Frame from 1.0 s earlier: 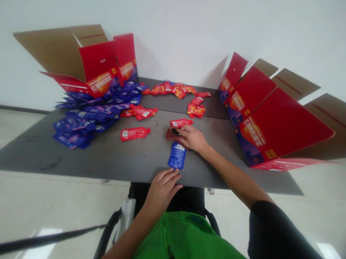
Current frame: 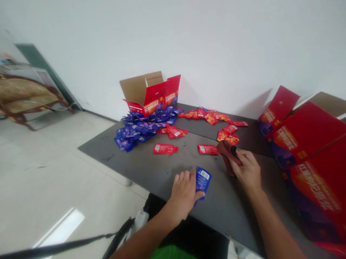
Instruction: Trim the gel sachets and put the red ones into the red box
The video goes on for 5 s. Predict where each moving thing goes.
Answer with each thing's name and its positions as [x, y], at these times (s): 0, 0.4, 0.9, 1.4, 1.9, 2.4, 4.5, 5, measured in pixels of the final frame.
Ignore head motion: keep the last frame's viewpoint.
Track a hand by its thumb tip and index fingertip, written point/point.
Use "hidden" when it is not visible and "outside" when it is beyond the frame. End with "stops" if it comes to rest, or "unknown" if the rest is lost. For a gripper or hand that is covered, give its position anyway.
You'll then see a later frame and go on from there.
brown cloth wrapped around a black tool: [228, 155] [227, 156] [225, 157] [223, 159] [220, 160] [219, 161] hidden hidden
left hand: [204, 193]/[196, 170] [202, 186]/[197, 183] [145, 123]/[147, 120] [143, 120]/[145, 121] [142, 123]/[144, 122] [142, 124]/[147, 122] [208, 112]/[207, 110] [208, 110]/[207, 108]
right hand: [231, 158]/[230, 151] [231, 159]/[230, 151] [228, 159]/[227, 153] [226, 160]/[224, 153] [223, 161]/[220, 155] [222, 161]/[219, 155] unknown

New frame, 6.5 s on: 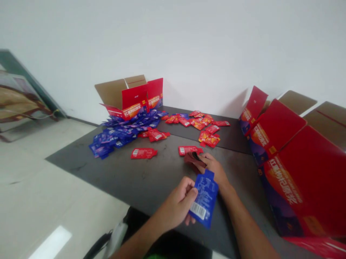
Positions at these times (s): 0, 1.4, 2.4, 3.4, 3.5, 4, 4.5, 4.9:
brown cloth wrapped around a black tool: hidden [175, 170] [176, 163] [172, 166] [173, 163] [167, 175] [157, 191] [182, 154]
blue gel sachet: [204, 199] [176, 190] [178, 188] [177, 190] [177, 188] [175, 193] [179, 177] [177, 187]
left hand: [198, 187]/[197, 191] [179, 236]/[179, 213] [180, 234]/[180, 214] [179, 233]/[179, 214] [179, 233]/[179, 214] [179, 232]/[179, 213] [179, 232]/[179, 213] [179, 226]/[180, 210]

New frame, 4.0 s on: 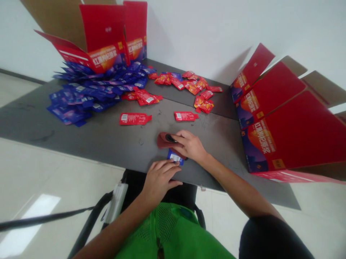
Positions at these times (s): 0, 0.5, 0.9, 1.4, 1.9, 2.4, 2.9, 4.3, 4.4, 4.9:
brown cloth wrapped around a black tool: [167, 140] [160, 155] [181, 119] [204, 122] [210, 120] [207, 122] [175, 147] [171, 155] [171, 153] [183, 136]
blue gel sachet: [176, 155] [178, 141] [178, 150] [181, 150] [190, 141] [187, 157] [183, 162] [184, 144] [184, 145] [185, 158]
left hand: [182, 182]/[181, 170] [182, 182]/[181, 170] [183, 178]/[182, 167] [188, 148]/[179, 135] [195, 144]/[193, 144] [180, 182]/[184, 171] [180, 182]/[185, 176] stops
right hand: [172, 145]/[169, 138] [171, 152]/[165, 145] [186, 125]/[184, 117] [207, 125]/[205, 118] [213, 123]/[211, 116] [209, 123]/[208, 116] [181, 151]/[177, 143] [179, 156]/[175, 148] [178, 158]/[174, 150] [185, 144]/[183, 135]

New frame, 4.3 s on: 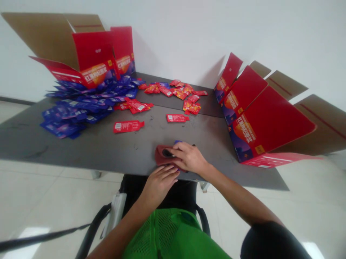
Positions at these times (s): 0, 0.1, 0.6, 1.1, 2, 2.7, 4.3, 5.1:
brown cloth wrapped around a black tool: [165, 155] [166, 154] [175, 137] [179, 129] [201, 125] [200, 126] [191, 132] [192, 134]
blue gel sachet: [177, 144] [177, 144] [179, 156] [179, 153] [182, 145] hidden hidden hidden
left hand: [177, 179]/[180, 174] [177, 179]/[180, 173] [178, 178]/[181, 173] [179, 179]/[181, 173] [180, 152]/[178, 154] [132, 87]/[131, 86] [133, 83]/[130, 77] [190, 123]/[186, 122]
right hand: [173, 155]/[169, 148] [172, 157]/[168, 150] [177, 143]/[175, 135] [182, 133]/[181, 127] [202, 126]/[201, 122] [201, 126]/[199, 123] [194, 135]/[190, 130] [191, 129]/[188, 125]

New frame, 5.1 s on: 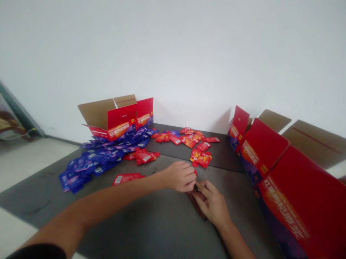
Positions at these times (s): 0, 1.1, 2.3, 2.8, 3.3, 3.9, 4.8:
brown cloth wrapped around a black tool: [197, 199] [185, 186] hidden [200, 190] [202, 192] [203, 190] [166, 221]
blue gel sachet: [175, 133] hidden [223, 195] [170, 248] [179, 240] [174, 242] [167, 252]

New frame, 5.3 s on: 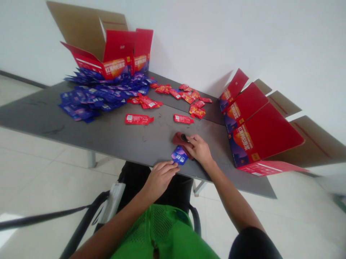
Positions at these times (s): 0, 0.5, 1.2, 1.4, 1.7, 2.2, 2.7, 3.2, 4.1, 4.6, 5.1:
brown cloth wrapped around a black tool: [182, 140] [178, 143] [179, 142] [174, 149] [187, 134] [185, 135] [205, 131] [208, 131] [205, 132] [183, 143] [175, 152]
blue gel sachet: [180, 155] [179, 156] [178, 157] [176, 159] [181, 152] [182, 152] [184, 152] [186, 150] [186, 155] [184, 158] [180, 163]
left hand: [174, 174]/[180, 170] [174, 174]/[180, 170] [174, 174]/[180, 170] [174, 173]/[180, 170] [174, 173]/[180, 170] [174, 174]/[180, 169] [186, 163]/[181, 147] [184, 160]/[183, 144] [184, 181]/[185, 173] [180, 179]/[185, 175] [179, 179]/[185, 175]
right hand: [185, 145]/[183, 139] [182, 146]/[179, 139] [184, 146]/[181, 138] [179, 152]/[175, 145] [189, 140]/[187, 133] [188, 139]/[187, 133] [208, 132]/[207, 129] [210, 131]/[210, 128] [206, 133]/[205, 130] [187, 147]/[184, 140] [180, 156]/[177, 148]

